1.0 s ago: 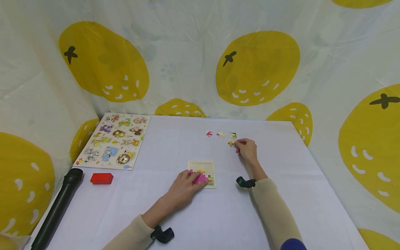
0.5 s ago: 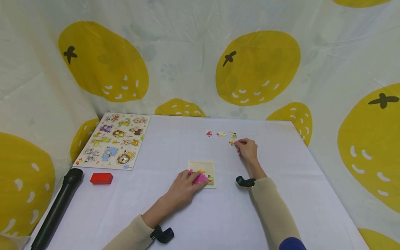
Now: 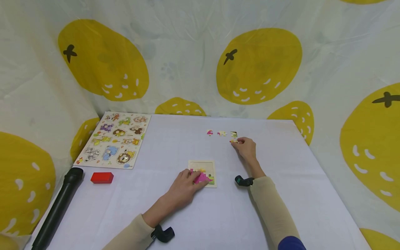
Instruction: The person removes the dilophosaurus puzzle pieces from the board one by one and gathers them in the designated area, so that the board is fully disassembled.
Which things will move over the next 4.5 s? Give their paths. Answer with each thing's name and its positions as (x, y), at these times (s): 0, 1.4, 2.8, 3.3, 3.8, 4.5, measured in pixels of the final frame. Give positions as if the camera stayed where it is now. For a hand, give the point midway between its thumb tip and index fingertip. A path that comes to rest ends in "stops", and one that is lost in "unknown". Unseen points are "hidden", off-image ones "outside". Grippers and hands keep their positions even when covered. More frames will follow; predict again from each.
right hand: (239, 142) (242, 143) (215, 160) (208, 170) stops

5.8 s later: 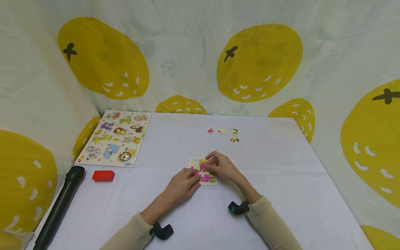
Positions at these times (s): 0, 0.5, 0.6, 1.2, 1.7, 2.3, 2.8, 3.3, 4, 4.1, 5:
pink and yellow jigsaw piece: (204, 165) (210, 154) (211, 152) (219, 143) (223, 140) stops
right hand: (210, 164) (217, 153) (218, 150) (226, 141) (230, 139) (230, 142) (228, 141) (227, 143) (211, 154) (208, 156) (200, 170)

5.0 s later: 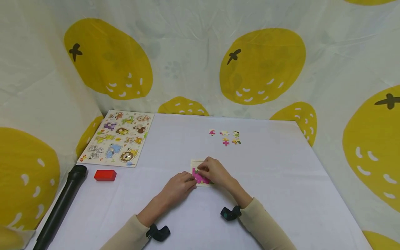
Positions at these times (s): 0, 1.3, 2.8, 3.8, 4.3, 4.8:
pink and green edge jigsaw piece: (196, 171) (197, 170) (210, 145) (212, 141) stops
right hand: (202, 172) (203, 170) (217, 144) stops

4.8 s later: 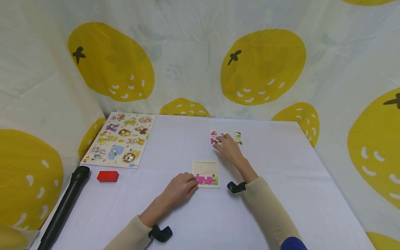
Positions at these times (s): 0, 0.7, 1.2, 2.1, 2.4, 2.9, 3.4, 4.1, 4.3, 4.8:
green and pink corner jigsaw piece: (214, 181) (214, 181) (214, 181) (215, 179) (215, 179) (215, 178) (215, 178) (225, 164) (229, 159) (237, 152)
right hand: (219, 143) (219, 158) (217, 172) (218, 182) (218, 182) (219, 181) (219, 179) (230, 164) (234, 159) (243, 152)

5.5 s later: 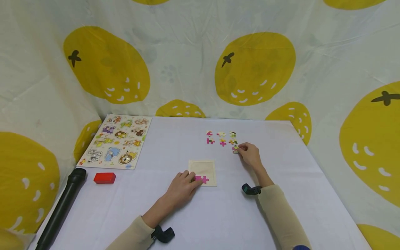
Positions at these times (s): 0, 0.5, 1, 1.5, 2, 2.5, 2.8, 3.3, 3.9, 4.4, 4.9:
mostly pink jigsaw piece: (204, 179) (204, 179) (204, 179) (204, 179) (204, 179) (203, 179) (203, 179) (202, 179) (207, 168) (218, 155) (223, 150)
right hand: (243, 148) (243, 148) (236, 150) (219, 159) (210, 174) (208, 179) (209, 180) (209, 178) (214, 166) (225, 154) (230, 148)

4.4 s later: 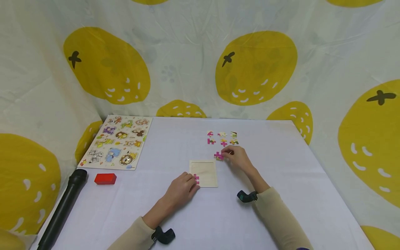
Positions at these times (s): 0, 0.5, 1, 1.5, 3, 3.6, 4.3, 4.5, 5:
mostly pink jigsaw piece: (219, 156) (224, 151) (224, 149) (224, 149) (225, 150) (225, 150) (225, 150) (225, 150) hidden
pink and green corner jigsaw piece: (197, 178) (197, 178) (197, 178) (197, 178) (195, 179) (195, 179) (197, 177) (200, 169) (210, 154)
right hand: (226, 154) (231, 148) (230, 148) (229, 148) (201, 178) (200, 180) (202, 175) (206, 168) (214, 152)

